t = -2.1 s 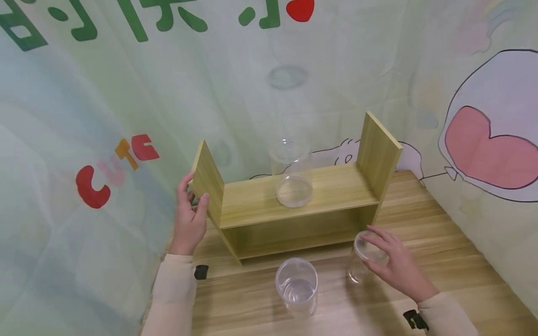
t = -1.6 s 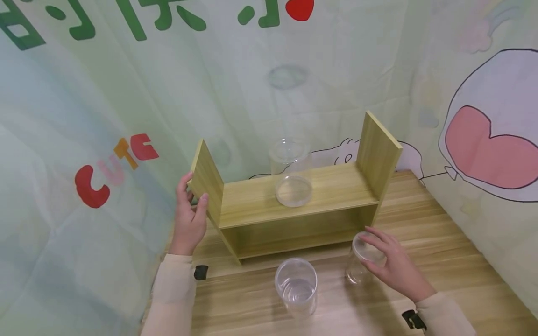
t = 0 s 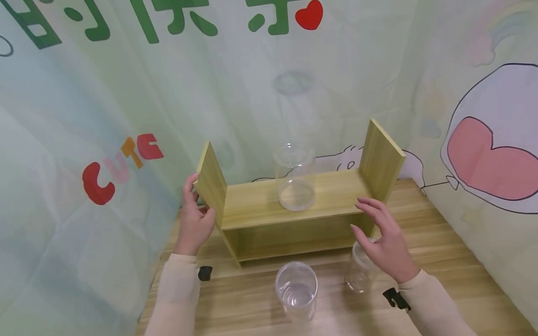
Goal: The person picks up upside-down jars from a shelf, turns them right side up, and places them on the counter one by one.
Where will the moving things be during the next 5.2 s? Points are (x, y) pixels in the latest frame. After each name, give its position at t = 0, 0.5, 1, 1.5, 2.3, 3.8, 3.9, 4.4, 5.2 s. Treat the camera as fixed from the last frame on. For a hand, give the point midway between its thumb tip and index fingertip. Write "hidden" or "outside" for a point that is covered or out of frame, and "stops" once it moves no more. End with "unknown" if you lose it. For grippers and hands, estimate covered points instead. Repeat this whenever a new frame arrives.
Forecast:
clear plastic jar with lid: (295, 176) (295, 176) (295, 176) (295, 176) (293, 178) (308, 185) (308, 187) (304, 195) (301, 218)
left hand: (200, 188) (198, 188) (197, 189) (197, 189) (197, 189) (197, 188) (196, 188) (193, 193) (194, 204)
right hand: (343, 216) (329, 199) (310, 186) (292, 175) (281, 171) (316, 176) (317, 178) (315, 187) (317, 205)

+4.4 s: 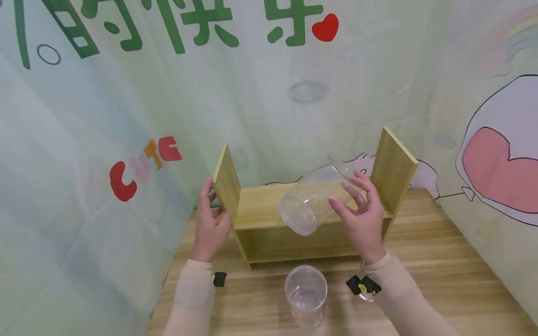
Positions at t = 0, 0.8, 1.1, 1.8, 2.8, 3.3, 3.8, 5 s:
clear plastic jar with lid: (317, 198) (313, 220) (312, 224) (312, 230) (308, 229) (289, 230) (277, 237) (258, 246)
left hand: (212, 192) (212, 202) (219, 213) (262, 247) (282, 242) (262, 238) (251, 235) (236, 240)
right hand: (329, 189) (330, 207) (330, 212) (329, 218) (324, 220) (325, 222) (328, 222) (396, 168)

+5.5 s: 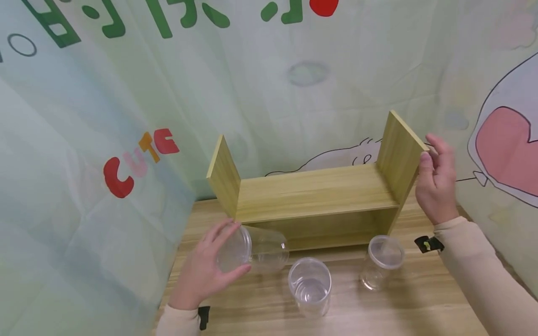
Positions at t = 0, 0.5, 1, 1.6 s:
clear plastic jar with lid: (254, 249) (256, 259) (262, 270) (266, 279)
left hand: (235, 244) (246, 250) (257, 261) (262, 270)

